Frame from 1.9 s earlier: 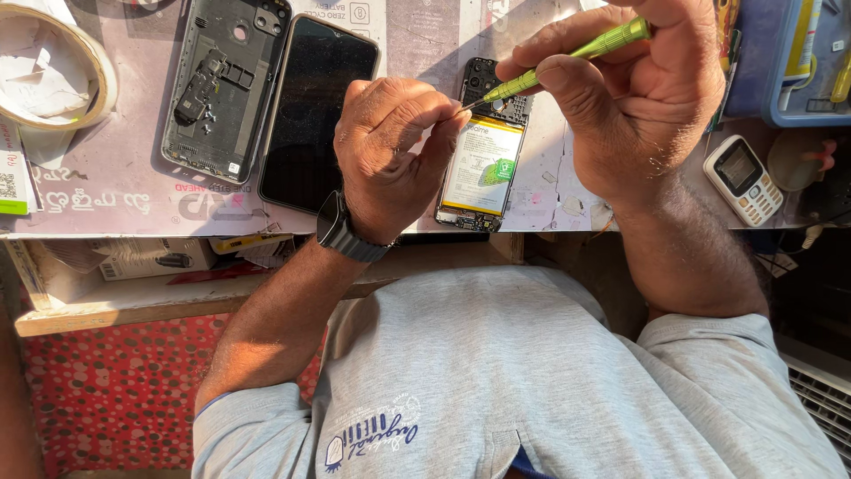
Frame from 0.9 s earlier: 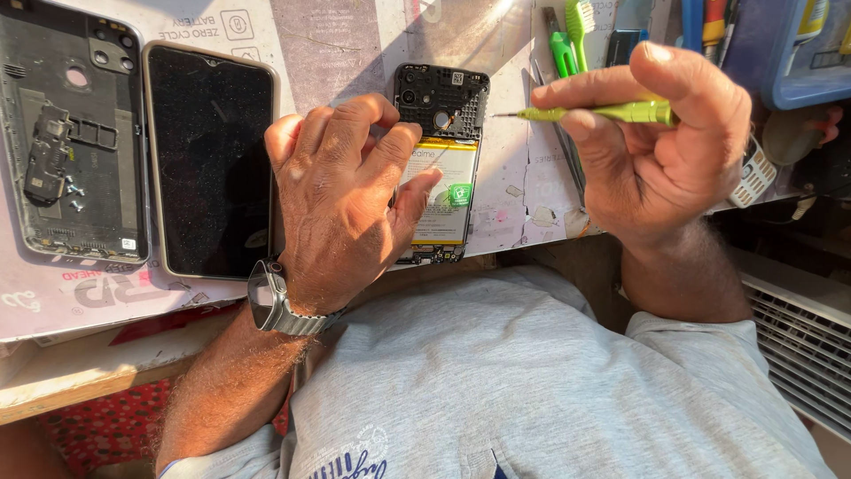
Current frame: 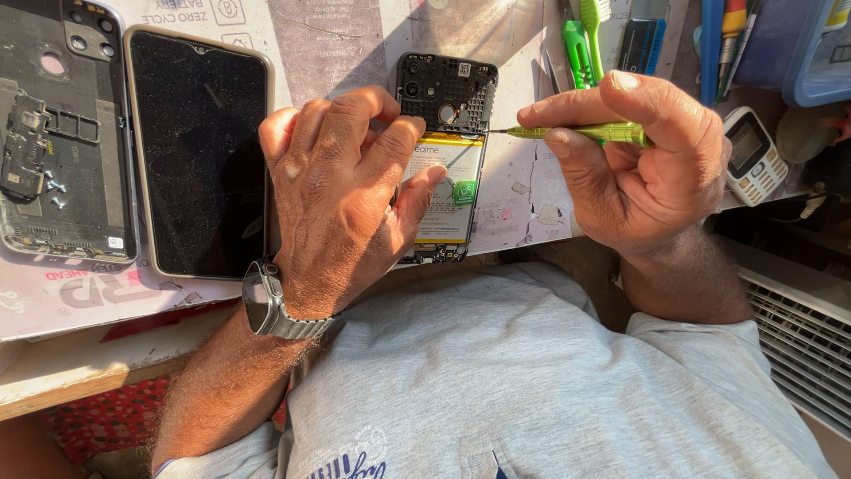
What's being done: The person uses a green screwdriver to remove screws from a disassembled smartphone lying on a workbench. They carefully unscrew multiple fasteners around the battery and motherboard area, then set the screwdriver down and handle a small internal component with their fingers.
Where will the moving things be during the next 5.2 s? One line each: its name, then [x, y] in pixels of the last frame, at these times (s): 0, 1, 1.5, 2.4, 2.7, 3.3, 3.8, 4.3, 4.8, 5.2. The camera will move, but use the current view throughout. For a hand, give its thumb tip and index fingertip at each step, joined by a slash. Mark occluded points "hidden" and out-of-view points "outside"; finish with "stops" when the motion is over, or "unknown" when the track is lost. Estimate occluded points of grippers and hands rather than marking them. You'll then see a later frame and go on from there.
green precision screwdriver: [572, 133] [558, 153] [551, 157] [544, 150] [529, 142] [115, 175] outside outside [232, 88] [504, 60]
opened smartphone with exposed battery: [444, 157] [442, 159] [442, 160] [435, 162] [429, 163] [456, 176] [447, 176] [446, 178] [440, 146] [440, 146]
left hand: [444, 182]/[412, 133] [441, 178]/[417, 124] [441, 178]/[416, 126] [432, 182]/[407, 129] [430, 178]/[403, 130] [423, 141]/[420, 118] [415, 136]/[415, 111] [416, 131]/[413, 112] [361, 130]/[333, 163] [382, 134]/[323, 98]
right hand: [555, 140]/[607, 71] [530, 174]/[562, 127] [521, 169]/[538, 122] [503, 155]/[525, 102] [517, 159]/[535, 118] [132, 170]/[75, 132] outside outside unknown

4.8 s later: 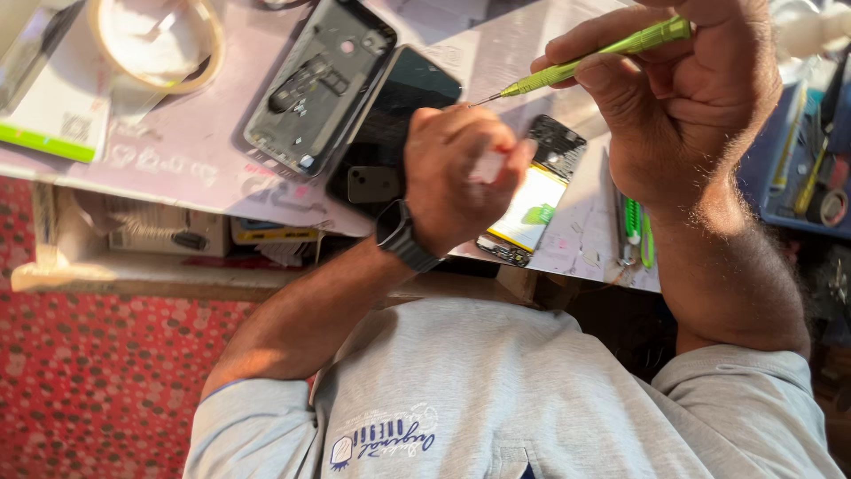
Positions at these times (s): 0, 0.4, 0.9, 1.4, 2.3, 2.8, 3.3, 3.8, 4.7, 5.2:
green precision screwdriver: [582, 65] [660, 109] [649, 115] [648, 130] [643, 125] [633, 103] [626, 102] [630, 90] stops
opened smartphone with exposed battery: [535, 190] [535, 190] [535, 190] [535, 190] [544, 182] stops
left hand: [526, 140]/[506, 153] [548, 143]/[530, 109] [543, 141]/[539, 131] [547, 144]/[534, 143] [539, 172]/[543, 141] [547, 172]/[547, 143] [546, 172]/[542, 143] [544, 173]/[544, 146] [550, 172]/[547, 147] [553, 171]/[550, 143]
right hand: [602, 75]/outside [673, 110]/[724, 58] [662, 117]/[711, 64] [649, 133]/[706, 76] [637, 128]/[690, 90] [626, 108]/[668, 77] [620, 107]/[659, 73] [613, 102]/[646, 58] [622, 98]/[652, 53] [624, 95]/[641, 55]

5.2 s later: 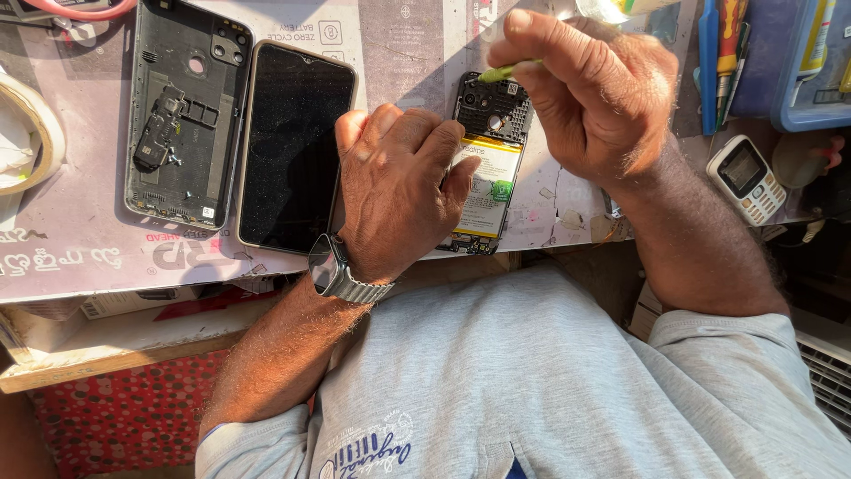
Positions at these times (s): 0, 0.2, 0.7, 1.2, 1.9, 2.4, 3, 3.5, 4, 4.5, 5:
green precision screwdriver: [516, 69] [514, 68] [515, 71] [516, 62] [498, 68] [232, 167] [102, 171] [199, 128] [559, 32] [552, 28] [543, 40]
opened smartphone with exposed battery: [487, 162] [486, 163] [486, 164] [483, 163] [483, 163] [484, 189] [477, 198] [468, 199] [483, 156] stops
left hand: [475, 163]/[463, 133] [474, 166]/[461, 136] [474, 164]/[461, 134] [471, 165]/[458, 133] [469, 155]/[456, 132] [476, 133]/[472, 121] [476, 137]/[469, 127] [465, 145]/[455, 134] [438, 110]/[409, 85] [451, 117]/[441, 108] [453, 120]/[439, 111]
right hand: [516, 72]/[515, 21] [495, 81]/[515, 25] [495, 81]/[515, 27] [494, 72]/[511, 15] [487, 63]/[504, 28] [251, 162]/[213, 131] [101, 192]/[94, 180] [221, 137]/[180, 95] [581, 23]/outside [579, 13]/outside [572, 22]/outside

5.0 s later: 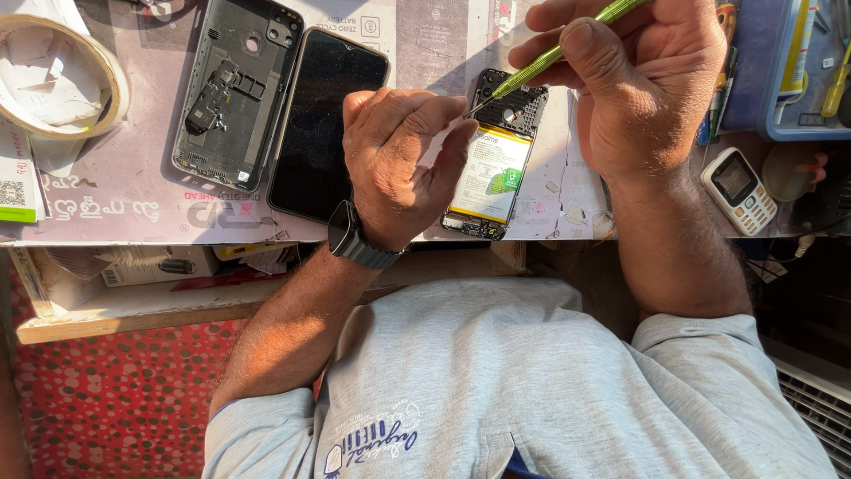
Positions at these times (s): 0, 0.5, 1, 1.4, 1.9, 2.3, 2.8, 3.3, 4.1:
green precision screwdriver: [556, 53] [568, 71] [566, 96] [563, 102] [566, 119] [636, 133] [638, 128] [647, 106] [637, 91]
left hand: [472, 120]/[461, 109] [468, 124]/[465, 123] [473, 129]/[459, 133] [474, 129]/[464, 133] [473, 130]/[463, 135] [486, 162]/[483, 126] [491, 164]/[485, 136] [493, 164]/[490, 134] [500, 180]/[496, 143]
right hand: [581, 38]/outside [586, 62]/outside [576, 96]/[625, 27] [565, 102]/[612, 30] [562, 124]/[607, 65] [643, 144]/[700, 87] [643, 141]/[701, 90] [650, 120]/[710, 60] [640, 104]/[699, 42]

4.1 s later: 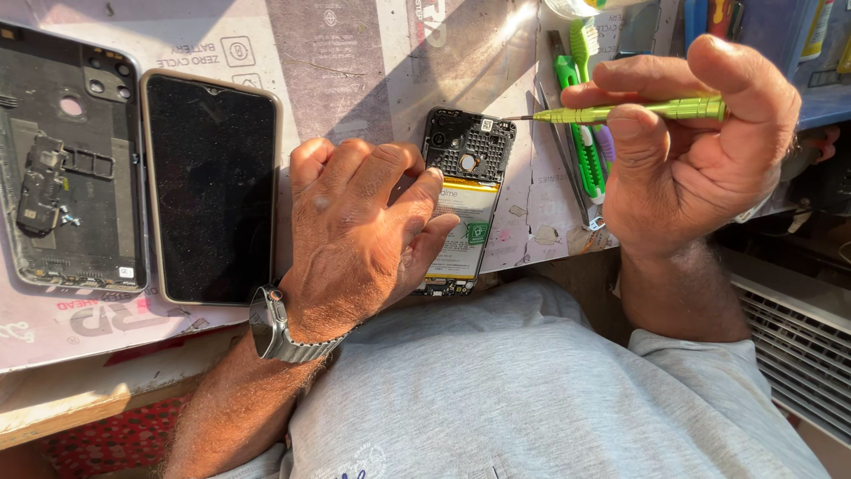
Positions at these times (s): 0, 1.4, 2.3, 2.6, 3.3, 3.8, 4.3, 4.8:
green precision screwdriver: [614, 113] [578, 123] [552, 142] [561, 139] [545, 138] [543, 139] [548, 136] [543, 115]
left hand: [453, 226]/[441, 184] [458, 241]/[444, 189] [465, 245]/[441, 194] [464, 246]/[447, 186] [462, 243]/[440, 189] [465, 243]/[439, 193] stops
right hand: [621, 128]/[702, 47] [581, 131]/[639, 70] [540, 133]/[566, 82] [553, 128]/[593, 75] [536, 137]/[560, 81] [538, 137]/[558, 79] [539, 130]/[561, 73] [527, 114]/[556, 55]

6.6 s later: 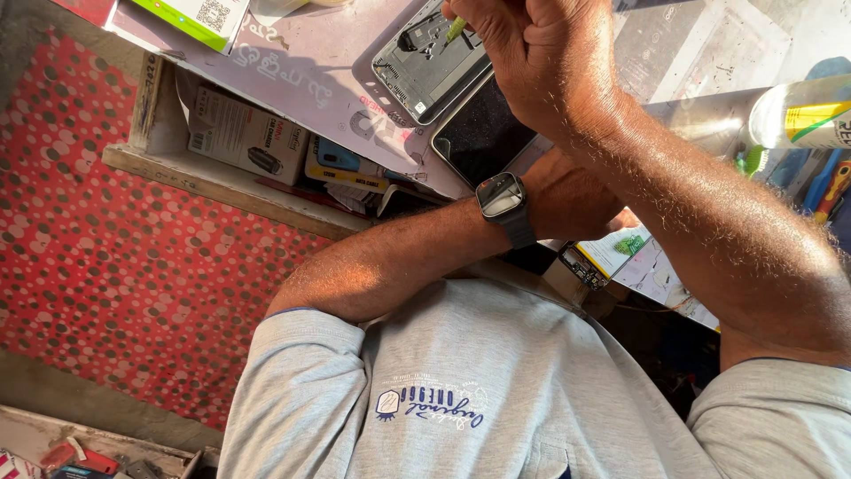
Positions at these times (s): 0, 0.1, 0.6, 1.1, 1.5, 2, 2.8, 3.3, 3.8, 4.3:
green precision screwdriver: [456, 27] [452, 28] [451, 28] [785, 85] [844, 201] [794, 199] [814, 221] [805, 221] [790, 218] [844, 240]
opened smartphone with exposed battery: [621, 242] [622, 241] [627, 241] [637, 227] stops
left hand: [626, 223]/[654, 178] [626, 218]/[649, 180] [636, 213]/[644, 179] [648, 161]/[628, 167] [670, 178]/[688, 144] [667, 181]/[666, 173] [678, 193]/[660, 185] [677, 191]/[659, 186] [676, 194]/[664, 181] [666, 255]/[684, 197]
right hand: outside/[460, 1] [461, 4]/[457, 5] [453, 6]/outside [773, 77]/outside [813, 200]/outside [765, 197]/[844, 173] [792, 237]/outside [787, 228]/outside [766, 225]/outside [828, 250]/outside

